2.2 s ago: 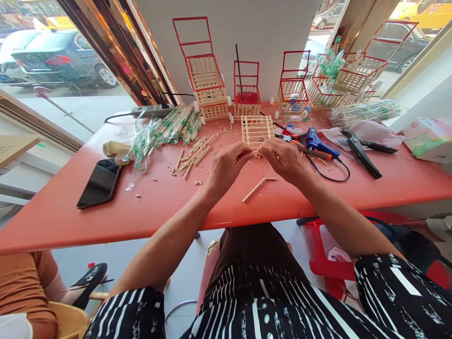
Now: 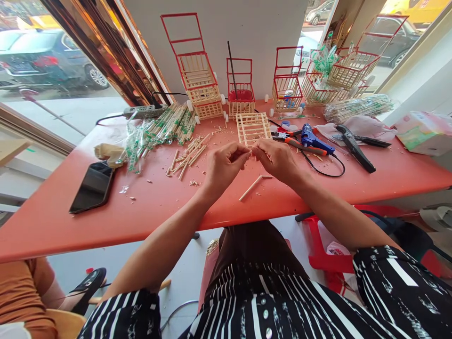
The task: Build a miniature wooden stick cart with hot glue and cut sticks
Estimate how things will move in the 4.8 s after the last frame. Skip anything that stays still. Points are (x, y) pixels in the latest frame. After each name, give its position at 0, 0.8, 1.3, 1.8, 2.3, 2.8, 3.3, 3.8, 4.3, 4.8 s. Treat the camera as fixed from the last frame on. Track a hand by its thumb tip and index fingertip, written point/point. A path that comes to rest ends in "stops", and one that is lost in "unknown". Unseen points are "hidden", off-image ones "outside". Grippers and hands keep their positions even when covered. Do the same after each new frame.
L-shaped wooden stick piece: (251, 151) (249, 150) (249, 151) (249, 152) (252, 150) (270, 134) (267, 136) (252, 150) (249, 154) (249, 152)
L-shaped wooden stick piece: (251, 186) (251, 186) (251, 186) (251, 186) (251, 186) (264, 177) (262, 170) (249, 151) (246, 155) (245, 156)
left hand: (253, 153)/(250, 155) (249, 154)/(248, 158) (247, 154)/(248, 158) (247, 155)/(248, 160) (250, 156)/(250, 159) (254, 178)/(251, 182) (252, 172)/(249, 176) (248, 154)/(244, 156) (247, 155)/(248, 161) (247, 155)/(247, 157)
right hand: (251, 146)/(255, 158) (249, 149)/(251, 154) (247, 150)/(249, 155) (247, 152)/(249, 157) (250, 146)/(254, 154) (263, 134)/(269, 146) (261, 137)/(268, 151) (253, 152)/(248, 152) (250, 155)/(245, 157) (250, 153)/(247, 157)

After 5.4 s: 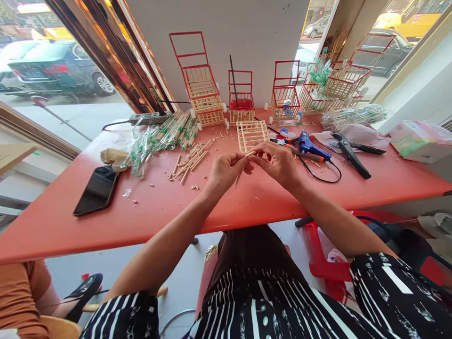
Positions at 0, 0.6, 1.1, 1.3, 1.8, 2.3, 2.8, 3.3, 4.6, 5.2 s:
L-shaped wooden stick piece: (246, 159) (245, 167) (250, 171) (249, 171) (249, 172) (249, 172) (250, 172) (249, 174) (249, 171) (239, 159)
L-shaped wooden stick piece: (239, 176) (241, 178) (249, 178) (248, 179) (248, 180) (247, 181) (248, 180) (248, 182) (247, 179) (258, 190)
left hand: (259, 154)/(252, 162) (260, 156)/(256, 164) (263, 162)/(256, 168) (262, 162)/(256, 167) (263, 163)/(257, 167) (261, 165)/(256, 169) (260, 161)/(257, 168) (261, 163)/(256, 170) (260, 159)/(255, 166) (249, 149)/(247, 158)
right hand: (247, 157)/(248, 157) (247, 155)/(251, 161) (249, 151)/(252, 157) (246, 155)/(250, 160) (247, 156)/(251, 162) (245, 158)/(251, 161) (245, 156)/(247, 148) (246, 156)/(253, 163) (250, 155)/(254, 157) (250, 171)/(256, 175)

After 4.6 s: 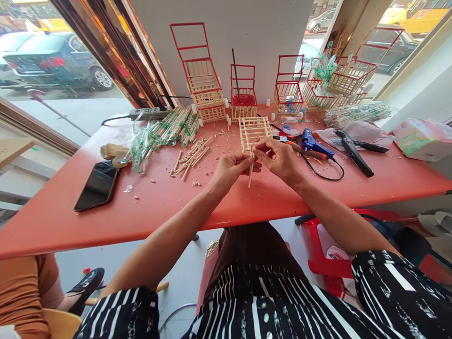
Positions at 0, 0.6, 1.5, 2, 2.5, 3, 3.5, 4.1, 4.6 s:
L-shaped wooden stick piece: (251, 168) (242, 155) (258, 156) (258, 151) (256, 153) (256, 157) (258, 151) (256, 153) (265, 149)
L-shaped wooden stick piece: (250, 176) (261, 187) stops
left hand: (263, 156)/(257, 163) (253, 145)/(250, 154) (261, 152)/(258, 154) (251, 146)/(250, 149) (265, 156)/(255, 157) (257, 150)/(243, 149) (262, 151)/(253, 158) (263, 155)/(253, 161) (248, 153)/(249, 157)
right hand: (253, 151)/(257, 154) (252, 168)/(258, 172) (260, 144)/(265, 150) (263, 139)/(268, 146) (255, 149)/(260, 153) (259, 145)/(263, 152) (258, 145)/(262, 150) (257, 148)/(261, 152) (273, 131)/(271, 136)

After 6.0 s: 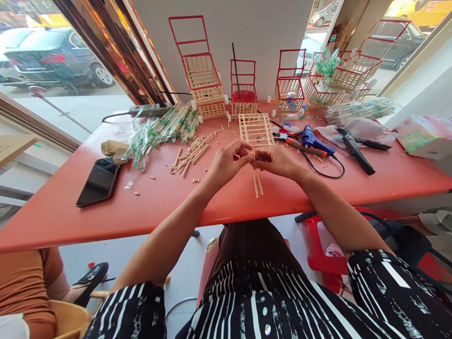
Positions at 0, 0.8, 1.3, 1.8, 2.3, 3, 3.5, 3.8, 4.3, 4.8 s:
L-shaped wooden stick piece: (260, 183) (255, 175) (255, 174) (254, 175) (258, 175) (256, 183) stops
left hand: (252, 157)/(251, 153) (268, 166)/(257, 172) (267, 166)/(258, 172) (268, 167)/(256, 172) (229, 155)/(228, 158) (178, 159)/(179, 161) unknown
right hand: (248, 165)/(256, 166) (248, 151)/(255, 157) (251, 152)/(255, 159) (248, 151)/(254, 159) (248, 156)/(257, 163) (249, 166)/(259, 169) stops

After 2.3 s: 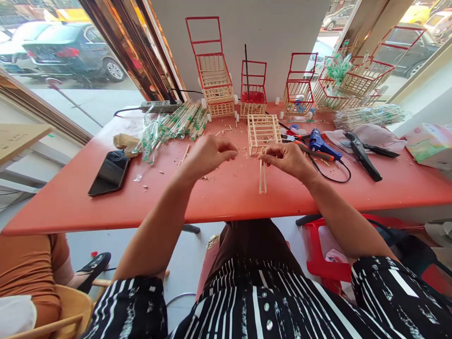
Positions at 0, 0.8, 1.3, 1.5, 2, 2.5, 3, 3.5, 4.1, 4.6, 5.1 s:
short straight wooden stick: hidden hidden hidden hidden hidden (186, 154) (183, 149) (198, 157) (243, 174) (249, 172) (202, 150)
left hand: (237, 154)/(236, 158) (187, 155)/(188, 158) unknown
right hand: (257, 157)/(264, 164) (256, 166)/(266, 170) (255, 167)/(265, 170) (255, 167)/(265, 170) (255, 167)/(265, 170) (255, 167)/(265, 170) (256, 167)/(265, 169) (256, 167)/(265, 169) (255, 162)/(262, 167) (256, 167)/(262, 171) (256, 167)/(263, 171)

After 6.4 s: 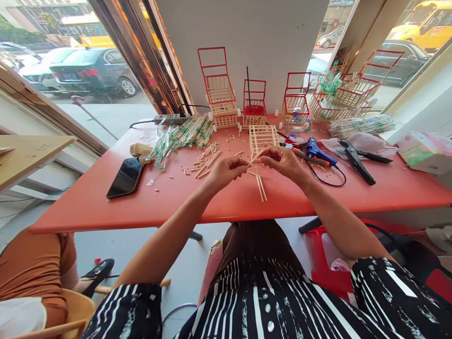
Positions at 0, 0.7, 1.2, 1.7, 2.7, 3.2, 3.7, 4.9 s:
short straight wooden stick: (257, 157) (267, 156) (267, 159) (256, 150) (230, 134) (235, 137) (241, 146) (250, 144)
black cutting pliers: (357, 162) (357, 162) (357, 162) (357, 162) (357, 162) (357, 162) (357, 156) (334, 154)
left hand: (249, 169)/(249, 167) (263, 162)/(263, 165) (261, 166)/(261, 172) (252, 156)/(251, 163) (234, 137)/(231, 146) (237, 143)/(234, 149) (247, 150)/(242, 154) (249, 153)/(248, 157)
right hand: (257, 158)/(259, 161) (262, 150)/(268, 159) (261, 153)/(268, 159) (278, 136)/(274, 153) (349, 159)/(357, 150) (350, 166)/(361, 158) (357, 162)/(372, 152) (333, 164)/(326, 162)

